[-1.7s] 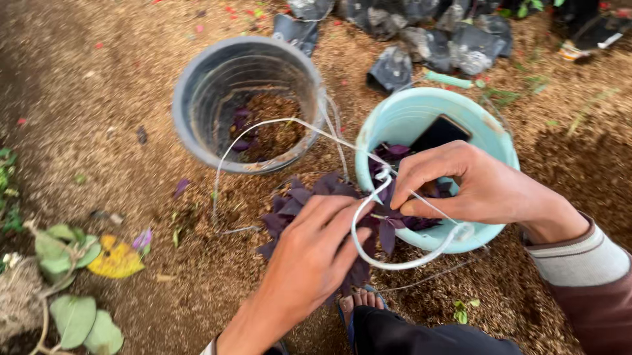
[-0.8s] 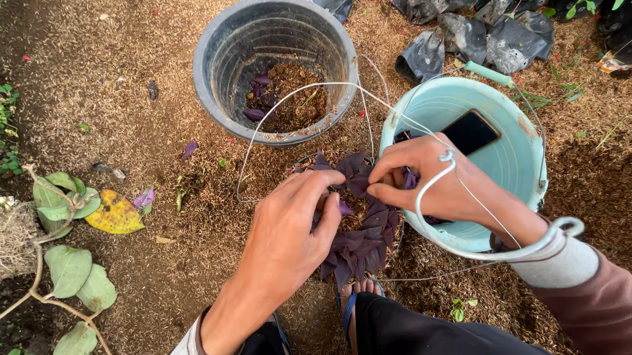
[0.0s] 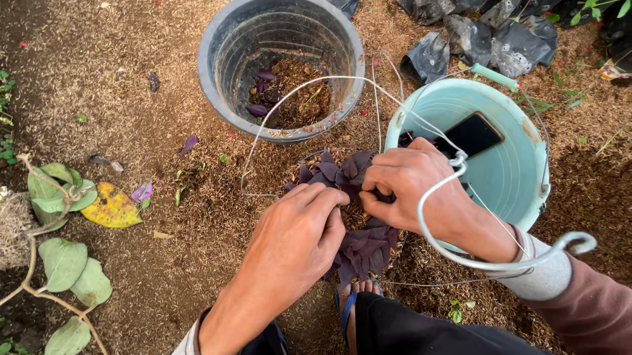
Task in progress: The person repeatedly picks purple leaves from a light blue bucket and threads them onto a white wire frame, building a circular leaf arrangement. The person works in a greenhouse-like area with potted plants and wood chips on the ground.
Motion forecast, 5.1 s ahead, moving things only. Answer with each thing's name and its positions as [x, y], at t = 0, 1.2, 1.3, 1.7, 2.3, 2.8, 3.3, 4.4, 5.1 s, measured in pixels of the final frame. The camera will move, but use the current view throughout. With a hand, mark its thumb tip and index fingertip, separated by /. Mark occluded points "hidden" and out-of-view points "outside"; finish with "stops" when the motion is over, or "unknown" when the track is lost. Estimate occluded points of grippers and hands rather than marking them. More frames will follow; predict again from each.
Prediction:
single purple leaf: hidden [193, 164] [202, 116] hidden hidden hidden hidden hidden hidden
left hand: [338, 216]/[340, 201] [183, 154]/[193, 143] [191, 111]/[198, 101] [251, 89]/[254, 79] [256, 120]/[257, 99] [261, 157]/[290, 169] [252, 216]/[275, 204] [258, 253]/[263, 245] [243, 245]/[244, 232]
right hand: [365, 196]/[378, 193] [373, 189]/[389, 174] [390, 174]/[402, 163] [507, 208]/[503, 205] [463, 264]/[453, 263] [421, 256]/[407, 232] [427, 190]/[391, 174] [469, 139]/[451, 138] [458, 175]/[459, 173]

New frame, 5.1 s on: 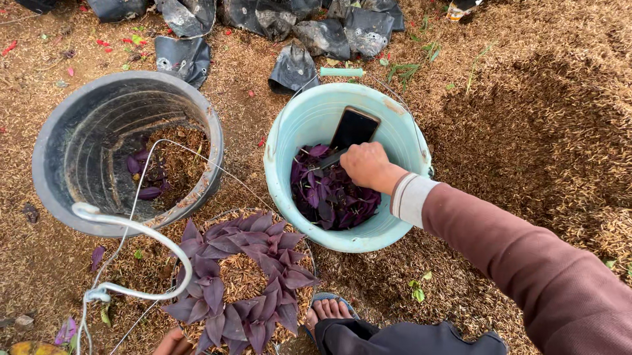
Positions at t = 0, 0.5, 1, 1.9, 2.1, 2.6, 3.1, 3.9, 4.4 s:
purple plant cutting: hidden [327, 188] [253, 253] [194, 280] hidden hidden hidden hidden hidden
left hand: [193, 332]/[189, 317] outside/[187, 338] [193, 353]/[182, 333] [191, 338]/[181, 310] [190, 336]/[182, 313] [194, 339]/[184, 316] [198, 338]/[185, 317] [209, 325]/[192, 293] [214, 335]/[202, 334]
right hand: [354, 169]/[355, 166] [333, 183]/[329, 177] [272, 235]/[244, 248] [190, 287]/[187, 278] [187, 287]/[188, 278] [180, 291]/[179, 281] [193, 287]/[195, 278] [211, 249]/[210, 232] [333, 184]/[330, 182]

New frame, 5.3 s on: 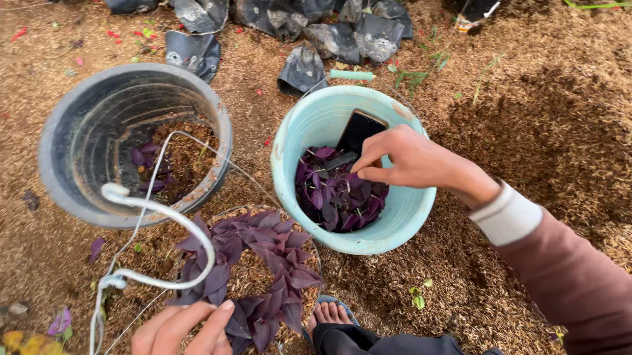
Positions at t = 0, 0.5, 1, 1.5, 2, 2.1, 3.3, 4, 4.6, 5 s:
purple plant cutting: [354, 177] [261, 291] [240, 299] [234, 278] [239, 280] [238, 281] hidden hidden hidden hidden
left hand: [219, 321]/[229, 304] [249, 316]/[226, 311] [220, 317]/[206, 306] [203, 304]/[191, 275] [216, 275]/[202, 271] [215, 271]/[202, 270] [225, 314]/[221, 297] [238, 311]/[226, 296] [225, 319]/[226, 308] [232, 318]/[229, 304]
right hand: [363, 179]/[355, 174] [285, 279]/[279, 284] [248, 305]/[229, 292] [248, 271]/[236, 264] [252, 279]/[242, 275] [251, 281]/[241, 275] [223, 269]/[229, 264] [328, 176]/[337, 171] [366, 174]/[363, 170] [353, 179]/[351, 170]

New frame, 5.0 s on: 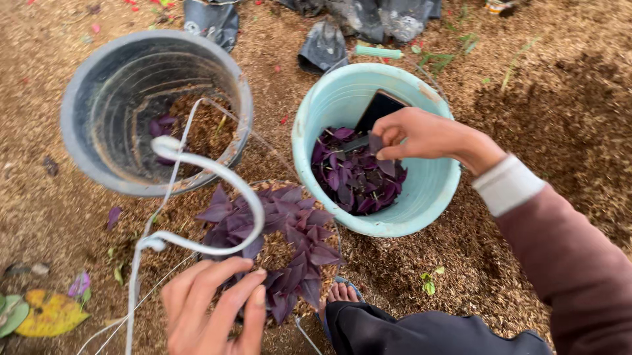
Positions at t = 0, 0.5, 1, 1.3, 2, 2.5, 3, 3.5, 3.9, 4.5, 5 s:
purple plant cutting: [381, 153] [299, 291] [278, 246] [260, 248] hidden hidden hidden hidden hidden hidden hidden
single purple leaf: hidden [279, 321] [206, 328] [204, 331] outside outside [67, 222] hidden hidden hidden hidden
purple plant cutting: hidden hidden hidden hidden hidden hidden hidden hidden hidden [347, 201] [265, 343]
left hand: [259, 288]/[258, 273] [277, 304]/[261, 288] [223, 307]/[212, 300] [223, 309]/[210, 304] [241, 306]/[232, 294] outside [40, 242]/[33, 231] [101, 172]/[83, 140] [74, 236]/[64, 216] [132, 283]/[130, 256] outside/[215, 352]
right hand: [381, 159]/[379, 150] [316, 295]/[296, 289] [284, 252]/[279, 237] [267, 251]/[269, 241] [259, 248]/[259, 241] [267, 245]/[267, 239] [307, 181]/[317, 172] [352, 178]/[352, 168] [360, 177]/[364, 174] [368, 198]/[369, 194] [302, 348]/[289, 343]

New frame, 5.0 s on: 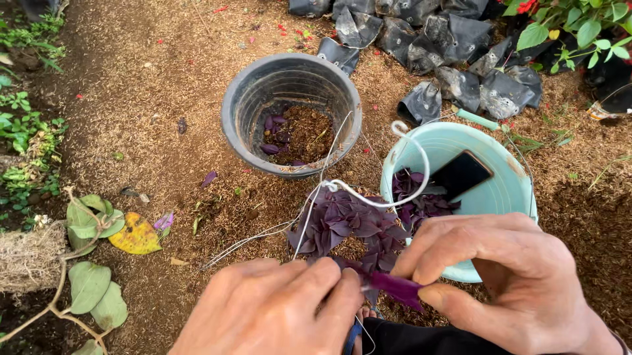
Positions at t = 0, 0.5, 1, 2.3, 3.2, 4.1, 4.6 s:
hanging basket of purple plants with white wire hanger: [348, 237] [348, 237] [348, 237] [348, 237] [348, 237] [348, 237] [354, 248]
purple plant cutting: [391, 285] [399, 262] [391, 245] [357, 239] [358, 239] [378, 247] hidden
left hand: [343, 317]/[342, 282] [345, 281]/[355, 251] [313, 297]/[293, 256] [336, 284]/[334, 252] [337, 284]/[333, 253] [227, 259]/[233, 262] [259, 213]/[289, 215]
right hand: [427, 295]/[424, 284] [415, 275]/[388, 249] [404, 248]/[401, 240] [360, 239]/[366, 234] [362, 241]/[366, 237] [423, 227]/[429, 228] [433, 253]/[410, 245]

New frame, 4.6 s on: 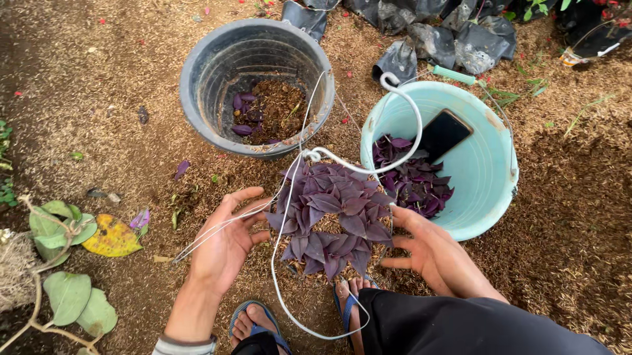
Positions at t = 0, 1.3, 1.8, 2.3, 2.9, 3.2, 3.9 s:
purple plant cutting: hidden hidden hidden hidden [429, 175] [408, 197] [384, 273]
left hand: [227, 196]/[261, 194] [253, 258]/[282, 254] [227, 259]/[241, 255] [232, 273]/[232, 259] [248, 295]/[250, 282] [305, 286]/[301, 271] [355, 270]/[350, 239]
right hand: [411, 213]/[389, 209] [395, 120]/[351, 145] [427, 164]/[431, 164] [428, 179]/[429, 174] [444, 167]/[436, 165] [426, 184]/[421, 182] [397, 259]/[398, 251]

